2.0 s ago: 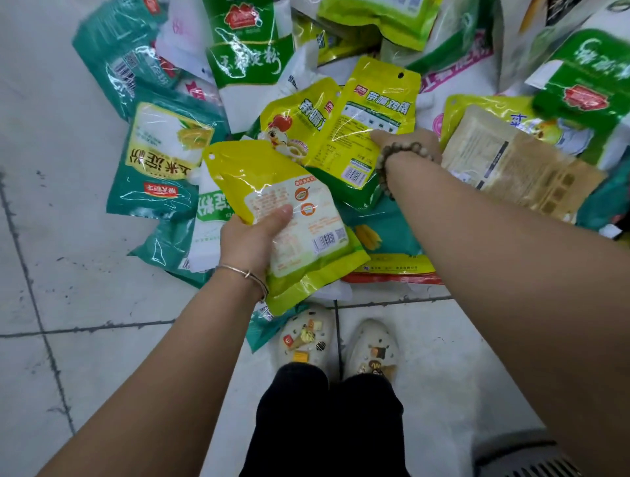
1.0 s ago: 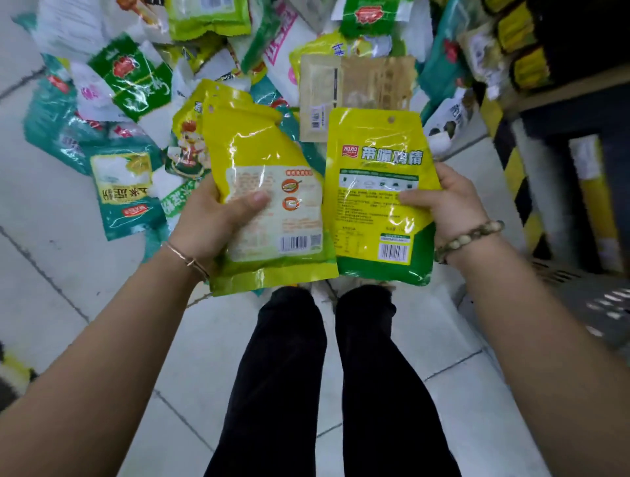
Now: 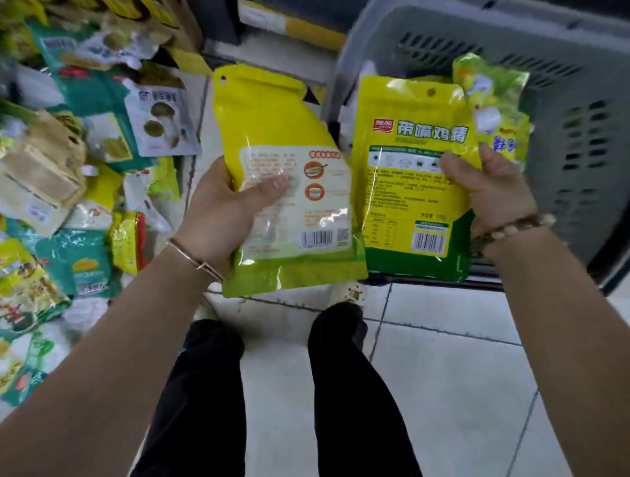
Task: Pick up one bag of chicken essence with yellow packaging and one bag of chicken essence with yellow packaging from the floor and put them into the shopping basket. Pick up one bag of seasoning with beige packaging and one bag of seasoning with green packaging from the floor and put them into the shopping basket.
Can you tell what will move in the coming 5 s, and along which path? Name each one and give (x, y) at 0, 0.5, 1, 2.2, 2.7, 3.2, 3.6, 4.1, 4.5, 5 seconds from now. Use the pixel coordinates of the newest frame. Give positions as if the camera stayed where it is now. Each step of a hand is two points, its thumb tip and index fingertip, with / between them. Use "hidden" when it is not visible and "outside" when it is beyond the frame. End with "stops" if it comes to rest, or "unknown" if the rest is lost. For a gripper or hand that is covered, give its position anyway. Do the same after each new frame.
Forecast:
yellow pouch with white label and lime base: (290, 187) (455, 186) (477, 177) (473, 181) (467, 177) (467, 177) (467, 177) (467, 177) hidden hidden
yellow spouted chicken essence pouch with dark green base: (415, 179) (560, 204) (563, 189) (518, 173) (521, 180) (521, 180) hidden hidden hidden hidden
left hand: (293, 181)/(278, 162) (458, 193)/(445, 171) (478, 190)/(465, 170) (453, 181)/(508, 145) (468, 182)/(479, 130) (239, 209)/(203, 166) (60, 250)/(18, 219) outside outside (47, 223)/(31, 207)
right hand: (443, 151)/(436, 144) (584, 180)/(584, 180) (586, 169)/(593, 165) (459, 214)/(517, 164) (482, 200)/(524, 164) (302, 197)/(320, 127) (131, 217)/(142, 153) (33, 210)/(54, 166) (47, 177)/(69, 153) (70, 164)/(85, 178)

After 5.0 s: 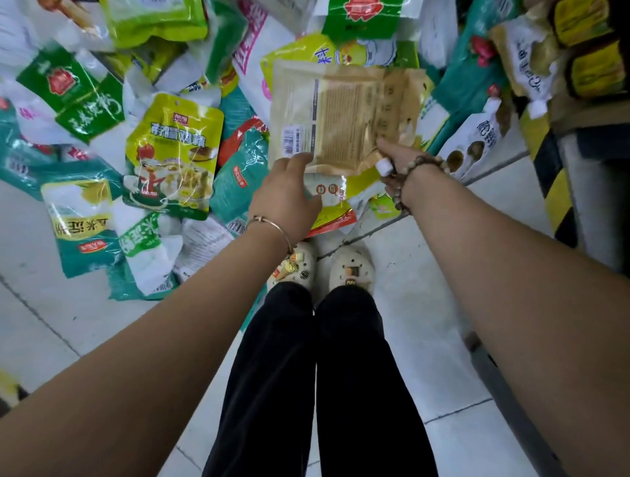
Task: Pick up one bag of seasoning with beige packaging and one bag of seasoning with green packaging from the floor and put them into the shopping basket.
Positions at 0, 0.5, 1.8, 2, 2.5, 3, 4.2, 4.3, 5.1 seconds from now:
large beige mushroom seasoning pouch: (346, 118) (347, 157) (245, 69) (249, 73) (301, 133) (498, 278) outside outside outside
green and white starch bag: (369, 12) (369, 12) outside outside (428, 192) (588, 340) outside outside outside
left hand: (314, 192)/(308, 151) (312, 210)/(293, 145) (233, 87)/(238, 94) (230, 86)/(230, 83) (278, 139)/(276, 153) (466, 266)/(482, 294) outside outside outside
right hand: (376, 136)/(368, 159) (352, 181)/(347, 172) outside (398, 21)/outside (443, 232)/(445, 193) (555, 371)/(595, 358) outside outside outside

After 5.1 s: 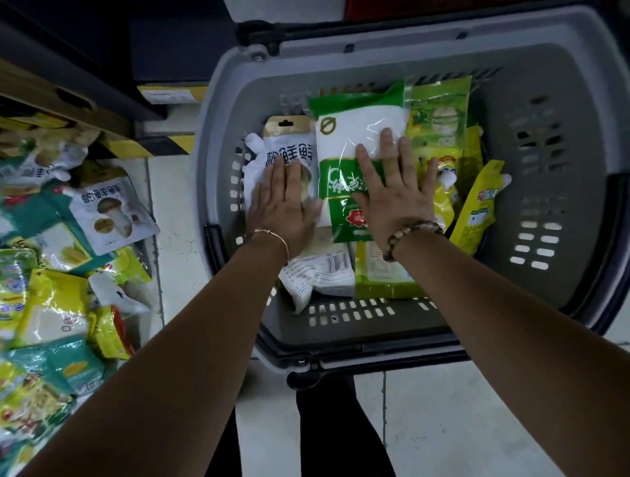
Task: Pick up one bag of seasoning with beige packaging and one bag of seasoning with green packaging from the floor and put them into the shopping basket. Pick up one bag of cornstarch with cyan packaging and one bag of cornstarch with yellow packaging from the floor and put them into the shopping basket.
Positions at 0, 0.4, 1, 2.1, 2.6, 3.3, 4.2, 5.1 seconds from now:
green and white starch bag: (359, 157) (358, 156) (330, 158) stops
teal cornstarch bag: (61, 366) (61, 366) (61, 366) (61, 366) (61, 366) (61, 364) (18, 407) outside
yellow pouch with white label and lime base: (54, 307) (54, 307) (54, 307) (54, 307) (54, 307) (54, 307) (51, 329) (23, 299)
left hand: (313, 195)/(292, 156) (314, 194)/(291, 154) (140, 260)/(130, 217) outside (66, 370)/(32, 370) (54, 374)/(56, 376) (14, 417)/(22, 423) outside
right hand: (356, 189)/(363, 140) (351, 183)/(358, 135) (239, 224)/(251, 177) (2, 364)/outside (82, 343)/(79, 324) (45, 319)/(28, 304) (55, 328)/(59, 309) (21, 290)/(40, 269)

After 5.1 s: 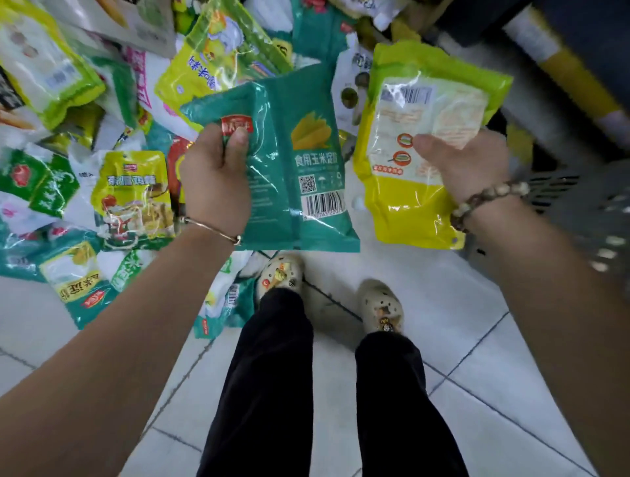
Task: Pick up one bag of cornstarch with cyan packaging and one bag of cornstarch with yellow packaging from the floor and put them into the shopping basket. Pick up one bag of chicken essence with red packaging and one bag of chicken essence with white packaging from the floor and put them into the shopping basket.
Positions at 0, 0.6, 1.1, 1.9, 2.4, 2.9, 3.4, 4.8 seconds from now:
teal cornstarch bag: (281, 162) outside outside outside outside outside outside outside
yellow pouch with white label and lime base: (425, 143) outside outside outside outside outside outside hidden
red-edged yellow chicken essence bag: (179, 167) (179, 167) (179, 167) (179, 167) (179, 167) (179, 167) (179, 167) (240, 184)
left hand: (235, 130)/(242, 152) outside/(605, 231) unknown
right hand: (418, 130)/(427, 119) outside unknown

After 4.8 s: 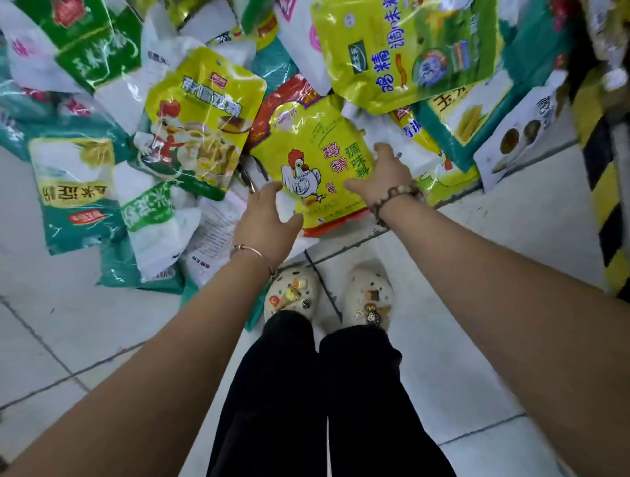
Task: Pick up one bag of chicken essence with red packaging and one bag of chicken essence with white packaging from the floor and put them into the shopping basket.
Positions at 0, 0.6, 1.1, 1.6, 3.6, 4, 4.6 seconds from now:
red-edged yellow chicken essence bag: (313, 162) (312, 198) (282, 221) (275, 207) outside outside outside
white cornstarch bag with green lettering: (394, 138) (394, 138) (394, 138) (394, 138) hidden outside outside
left hand: (297, 210)/(278, 178) (290, 200)/(263, 202) (282, 221)/(267, 210) (273, 206)/(255, 199) outside outside outside
right hand: (343, 180)/(373, 147) (325, 202)/(324, 184) (374, 163)/(393, 157) (382, 157)/(408, 145) unknown

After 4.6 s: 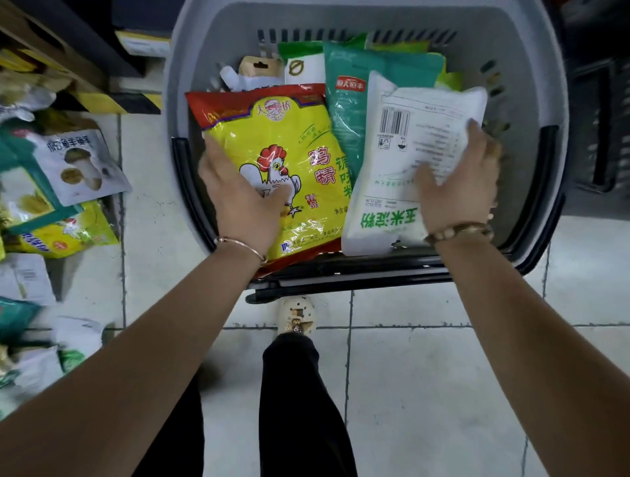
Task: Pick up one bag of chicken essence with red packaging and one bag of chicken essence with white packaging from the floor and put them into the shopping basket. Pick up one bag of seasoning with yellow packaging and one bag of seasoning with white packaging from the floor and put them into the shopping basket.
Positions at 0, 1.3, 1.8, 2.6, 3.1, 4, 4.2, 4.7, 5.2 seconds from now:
red-edged yellow chicken essence bag: (276, 172) (289, 143) (287, 168) (287, 168) (287, 168) hidden hidden hidden hidden
white cornstarch bag with green lettering: (413, 167) (454, 149) (451, 170) (451, 170) hidden hidden hidden hidden hidden
left hand: (286, 183)/(208, 138) (370, 197)/(350, 117) (346, 199)/(340, 126) (19, 276)/outside outside outside outside outside outside
right hand: (425, 165)/(473, 121) (376, 170)/(429, 138) (375, 179)/(421, 148) (22, 241)/(3, 154) outside outside outside (9, 120)/(38, 127) (29, 96)/(24, 99)

